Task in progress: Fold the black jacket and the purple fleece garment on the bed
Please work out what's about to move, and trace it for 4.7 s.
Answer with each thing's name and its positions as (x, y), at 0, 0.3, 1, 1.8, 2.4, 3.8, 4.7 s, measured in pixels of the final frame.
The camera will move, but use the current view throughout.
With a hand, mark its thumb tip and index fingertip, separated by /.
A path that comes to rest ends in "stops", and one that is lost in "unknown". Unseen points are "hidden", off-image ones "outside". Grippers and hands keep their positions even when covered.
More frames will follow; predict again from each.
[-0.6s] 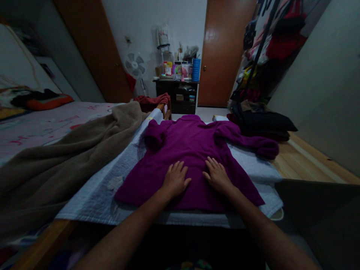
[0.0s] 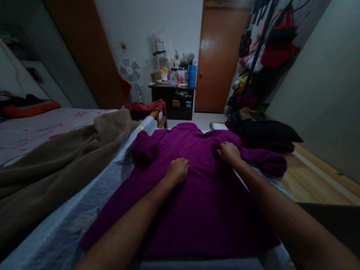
left hand: (189, 166)/(189, 165) (190, 165)/(187, 157) (198, 162)/(193, 153) (199, 163)/(194, 153) (201, 164)/(199, 155) (223, 182)/(217, 170) (236, 224)/(231, 201)
right hand: (217, 150)/(220, 149) (221, 143)/(223, 139) (203, 150)/(203, 142) (222, 149)/(228, 147) (226, 147)/(229, 148) (249, 192)/(250, 182) (263, 212)/(259, 214)

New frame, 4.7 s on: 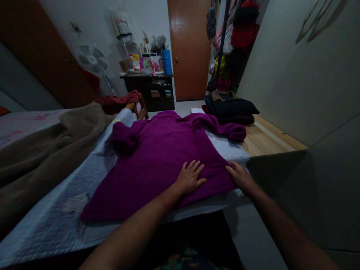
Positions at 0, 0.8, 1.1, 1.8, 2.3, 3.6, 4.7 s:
purple fleece garment: (168, 153) (167, 156) (167, 156) (167, 156) (166, 155) (160, 151) (164, 148)
left hand: (206, 179)/(204, 166) (186, 189)/(189, 177) (178, 191)/(180, 177) (185, 192)/(186, 176) (153, 171)/(149, 160) (127, 139)/(131, 129) (123, 146)/(132, 135)
right hand: (225, 166)/(223, 169) (197, 174)/(198, 164) (198, 169)/(197, 161) (209, 150)/(213, 147) (172, 157)/(175, 148) (170, 142)/(170, 140) (170, 143)/(170, 139)

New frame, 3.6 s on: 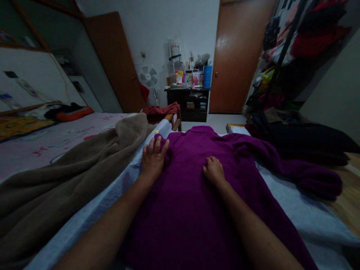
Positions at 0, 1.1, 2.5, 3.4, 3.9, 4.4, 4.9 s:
purple fleece garment: (194, 177) (197, 172) (197, 171) (197, 170) (197, 173) stops
left hand: (163, 156)/(169, 145) (157, 160)/(166, 148) (165, 141)/(165, 144) (175, 154)/(175, 151) (162, 162)/(160, 159) (166, 155)/(163, 159) (158, 158)/(158, 160)

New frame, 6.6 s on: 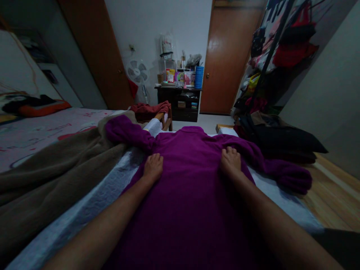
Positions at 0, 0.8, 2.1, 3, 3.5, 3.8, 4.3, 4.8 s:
purple fleece garment: (190, 177) (188, 175) (190, 184) (189, 190) (187, 191) (187, 191) (185, 195) (188, 194)
left hand: (163, 163)/(164, 160) (164, 160)/(158, 153) (170, 187)/(169, 175) (173, 222)/(175, 202) (158, 208)/(156, 191) (130, 208)/(135, 193) (112, 229)/(120, 201) (133, 240)/(141, 227)
right hand: (222, 156)/(221, 154) (202, 164)/(208, 158) (203, 185)/(205, 175) (201, 208)/(203, 193) (198, 213)/(200, 195) stops

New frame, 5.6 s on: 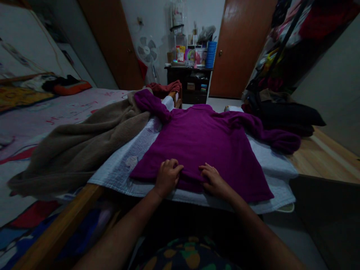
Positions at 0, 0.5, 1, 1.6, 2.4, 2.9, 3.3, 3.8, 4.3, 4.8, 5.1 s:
left hand: (179, 172)/(184, 169) (204, 193)/(206, 190) (201, 194)/(203, 193) (202, 193)/(202, 193) (203, 191)/(210, 186) (208, 187)/(211, 181) (204, 162)/(204, 150) (202, 161)/(202, 150) (162, 149)/(159, 143) (157, 149)/(151, 140) (156, 155)/(152, 144)
right hand: (204, 185)/(200, 179) (211, 182)/(202, 174) (223, 184)/(221, 181) (253, 157)/(255, 158) (242, 138)/(247, 138) (243, 133)/(249, 134) (244, 128)/(245, 129) (242, 139)/(250, 137) (248, 153)/(255, 147) (258, 163)/(258, 164) (254, 174)/(258, 170)

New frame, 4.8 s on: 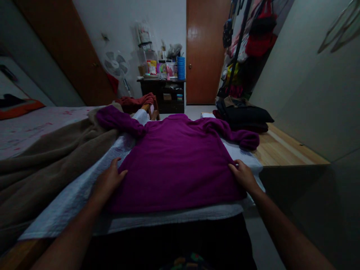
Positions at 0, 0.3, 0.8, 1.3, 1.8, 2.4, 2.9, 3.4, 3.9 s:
left hand: (128, 170)/(120, 160) (127, 177)/(123, 165) (138, 183)/(140, 170) (175, 206)/(181, 198) (173, 200)/(176, 200) (175, 210)/(178, 207) (171, 212)/(175, 207) (171, 208)/(174, 207) (169, 209)/(174, 209)
right hand: (229, 164)/(230, 165) (228, 175)/(231, 170) (232, 176)/(234, 172) (191, 190)/(188, 180) (190, 193)/(187, 182) (188, 197)/(186, 195) (194, 198)/(185, 196) (220, 190)/(207, 184) (243, 189)/(231, 183)

